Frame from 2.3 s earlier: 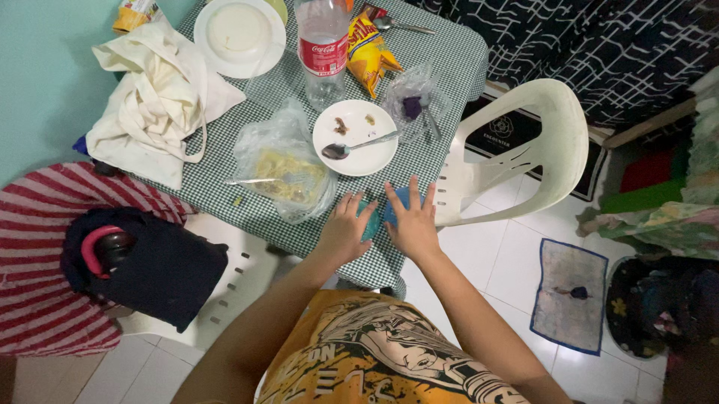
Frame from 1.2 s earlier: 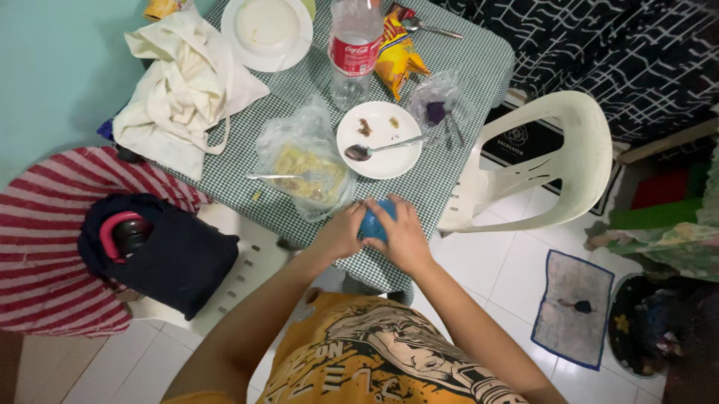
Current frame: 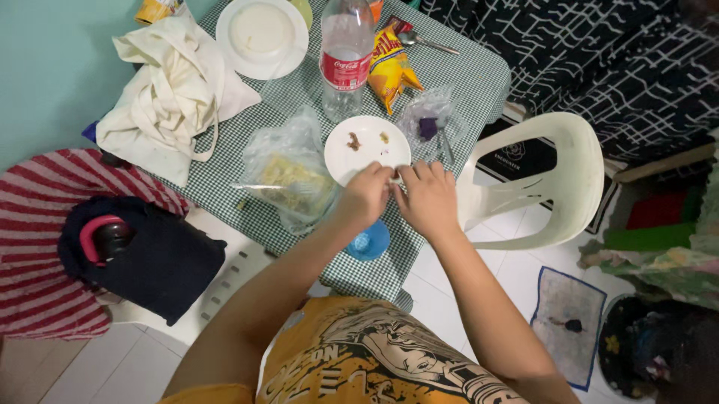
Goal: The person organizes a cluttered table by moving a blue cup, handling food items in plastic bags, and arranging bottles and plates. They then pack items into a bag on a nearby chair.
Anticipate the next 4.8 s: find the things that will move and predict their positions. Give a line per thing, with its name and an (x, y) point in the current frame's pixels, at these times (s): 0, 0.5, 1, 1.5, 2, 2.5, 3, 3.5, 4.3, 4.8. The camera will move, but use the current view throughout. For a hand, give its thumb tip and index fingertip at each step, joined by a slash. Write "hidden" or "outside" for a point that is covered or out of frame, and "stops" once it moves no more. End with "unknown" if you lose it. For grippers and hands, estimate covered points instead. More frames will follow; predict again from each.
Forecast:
metal spoon: (393, 180) (381, 220) (379, 235) (376, 248) stops
metal fork: (262, 187) (262, 187) (262, 187) (247, 192) (232, 197) (226, 160) (371, 180) (403, 229) (371, 241) (371, 241)
metal utensil: (446, 143) (446, 143) (446, 143) (446, 143) (446, 143) (446, 143) (446, 143) (446, 143) (438, 159) (451, 165)
left hand: (386, 189)/(391, 178) (388, 230)/(381, 225) (307, 209)/(309, 202) (222, 191)/(222, 179) (213, 194)/(209, 175) (198, 159)/(192, 137) (346, 177)/(349, 168) (399, 223)/(398, 220) (430, 193)/(435, 180) (436, 178)/(449, 159)
right hand: (395, 189)/(401, 174) (388, 222)/(380, 206) (316, 215)/(305, 192) (246, 206)/(233, 180) (239, 202)/(235, 174) (216, 175)/(218, 161) (356, 191)/(363, 188) (407, 237)/(409, 225) (441, 191)/(448, 166) (454, 168)/(462, 157)

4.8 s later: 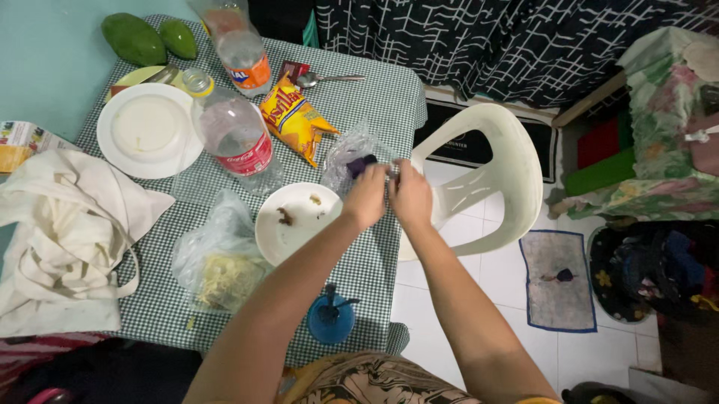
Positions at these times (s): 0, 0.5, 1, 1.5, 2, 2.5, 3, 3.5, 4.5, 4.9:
metal utensil: (392, 172) (368, 187) (340, 294) hidden hidden hidden hidden hidden hidden hidden
small green food scrap: (190, 323) (190, 323) (190, 323) (190, 323) hidden hidden hidden (149, 295) hidden hidden
left hand: (381, 194)/(386, 169) (357, 190)/(366, 177) (336, 281)/(341, 279) (275, 299)/(283, 290) (171, 301)/(166, 289) (180, 314)/(177, 311) (174, 293)/(166, 288) (167, 289)/(151, 282) (197, 289)/(182, 268) (194, 281)/(177, 259)
right hand: (393, 179)/(397, 164) (367, 178)/(368, 159) (339, 277)/(339, 262) (284, 315)/(277, 297) (209, 321)/(200, 301) (185, 335)/(178, 324) (181, 331)/(179, 322) (176, 292)/(183, 276) (256, 283)/(251, 271) (252, 283)/(245, 270)

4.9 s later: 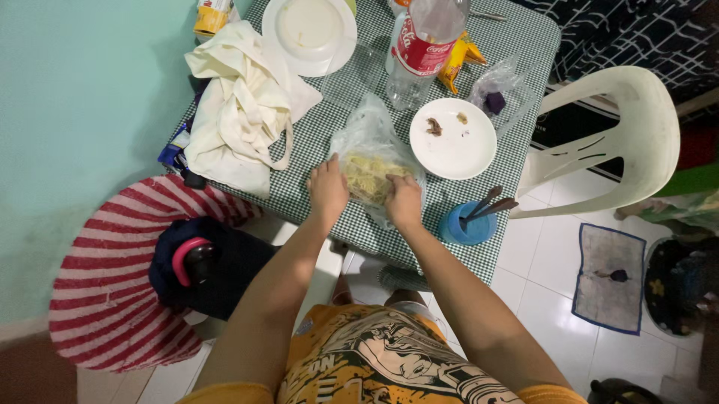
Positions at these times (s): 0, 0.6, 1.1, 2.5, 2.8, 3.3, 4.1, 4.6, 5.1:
clear container of noodles: (371, 180) (368, 181) (363, 189) (318, 189) (321, 180) (353, 174) (520, 118) (512, 128) (501, 114)
translucent white plastic bag: (371, 145) (367, 146) (358, 148) (393, 164) (387, 169) (386, 180) stops
left hand: (345, 176)/(334, 153) (340, 182)/(329, 170) (353, 191)/(333, 175) (297, 187)/(291, 170) (300, 181)/(293, 168) (329, 174)/(321, 160) (444, 132)/(446, 121) (460, 124)/(457, 112) (432, 148)/(429, 142)
right hand: (393, 190)/(388, 177) (394, 190)/(389, 176) (395, 192)/(392, 173) (412, 183)/(408, 169) (409, 186)/(403, 181) (395, 156)/(385, 156) (577, 119)/(577, 114) (567, 127)/(566, 123) (550, 115)/(550, 110)

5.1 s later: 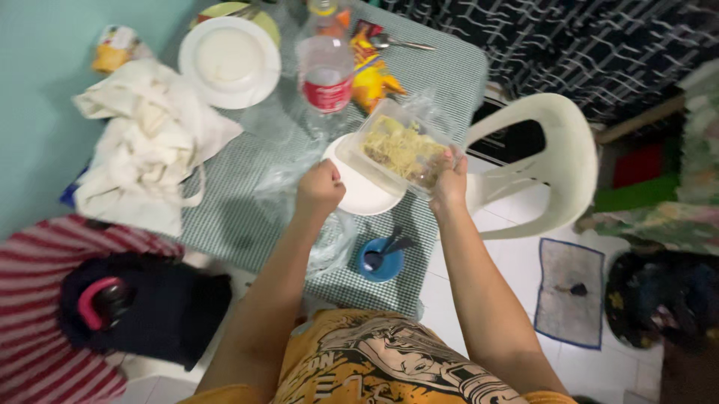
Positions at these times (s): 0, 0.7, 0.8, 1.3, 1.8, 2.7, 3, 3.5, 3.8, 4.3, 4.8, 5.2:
clear container of noodles: (406, 150) (349, 168) (345, 172) (347, 175) (348, 173) (337, 176) (337, 176) (337, 176) (362, 171) (358, 165) (358, 160) (335, 171)
clear plastic tub: (408, 143) (408, 143) (408, 143) (408, 143) (408, 143) (415, 149) (430, 151) (438, 143) stops
left hand: (337, 183)/(334, 178) (304, 167)/(308, 172) (310, 173)/(306, 173) (310, 176)/(299, 162) (314, 169)/(299, 164) (410, 141)/(406, 135) (405, 135)/(401, 120) (412, 127)/(402, 108) (384, 157)/(356, 128) (345, 155)/(318, 126) (341, 160)/(307, 131) (402, 142)/(412, 132)
right hand: (446, 152)/(449, 147) (387, 154)/(386, 153) (381, 156)/(386, 156) (384, 164)/(382, 158) (390, 164)/(393, 170) (412, 173)/(416, 162) (438, 176)/(456, 163) (452, 142)/(461, 136) (392, 154)/(388, 131) (381, 151)/(379, 129) (384, 146)/(384, 126) (418, 145)/(420, 124)

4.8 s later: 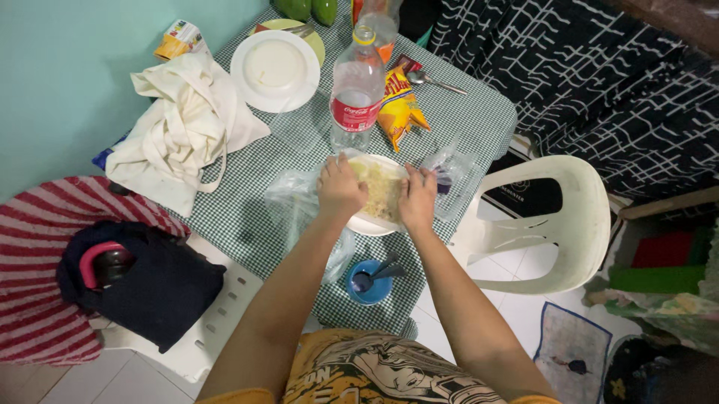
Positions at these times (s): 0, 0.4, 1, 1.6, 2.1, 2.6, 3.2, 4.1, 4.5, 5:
clear container of noodles: (377, 190) (356, 192) stops
purple food in clear wrap: (443, 182) (430, 185) (440, 196) (444, 183) (448, 185) (456, 181) (449, 169) (440, 172) (453, 191) (444, 181)
left hand: (363, 186)/(339, 154) (423, 181)/(434, 173) (434, 179)/(429, 182) (446, 182)/(434, 178) (449, 181)/(452, 172) (452, 169)/(457, 165) (458, 161)/(439, 162) (438, 161)/(427, 153) (445, 172)/(450, 180) (432, 154)/(433, 163)
right hand: (405, 181)/(409, 164) (437, 187)/(442, 169) (457, 201)/(460, 193) (440, 185)/(455, 180) (442, 190)/(458, 188) (450, 188)/(457, 178) (445, 190)/(472, 164) (475, 188)/(476, 189) (483, 178)/(484, 179) (449, 186)/(463, 173)

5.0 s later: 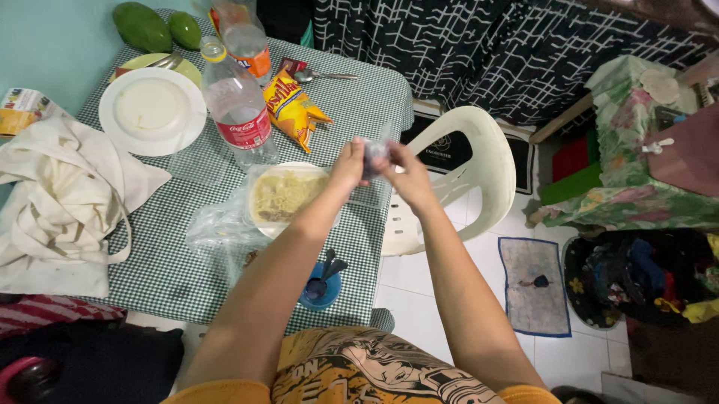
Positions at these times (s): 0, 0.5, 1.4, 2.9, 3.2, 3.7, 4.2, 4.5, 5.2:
purple food in clear wrap: (374, 160) (381, 170) (390, 173) (315, 207) stops
clear plastic tub: (368, 187) (368, 187) (366, 170) (313, 191) (299, 195) (292, 205) stops
clear plastic lid: (198, 163) (198, 163) (198, 163) (198, 163) (198, 163) (198, 163) (198, 163) (204, 178) (241, 152)
left hand: (357, 138)/(364, 145) (368, 143)/(360, 142) (383, 176)/(382, 163) (268, 204)/(256, 186) (275, 204)/(255, 179) (300, 252)/(292, 230) (216, 250)/(206, 234) (208, 204)/(201, 192) (220, 170)/(220, 163)
right hand: (381, 164)/(392, 146) (375, 169)/(378, 162) (382, 181)/(385, 170) (329, 160)/(321, 150) (320, 167)/(316, 148) (289, 249)/(282, 228) (207, 249)/(206, 233) (216, 206)/(212, 184) (253, 198)/(252, 175)

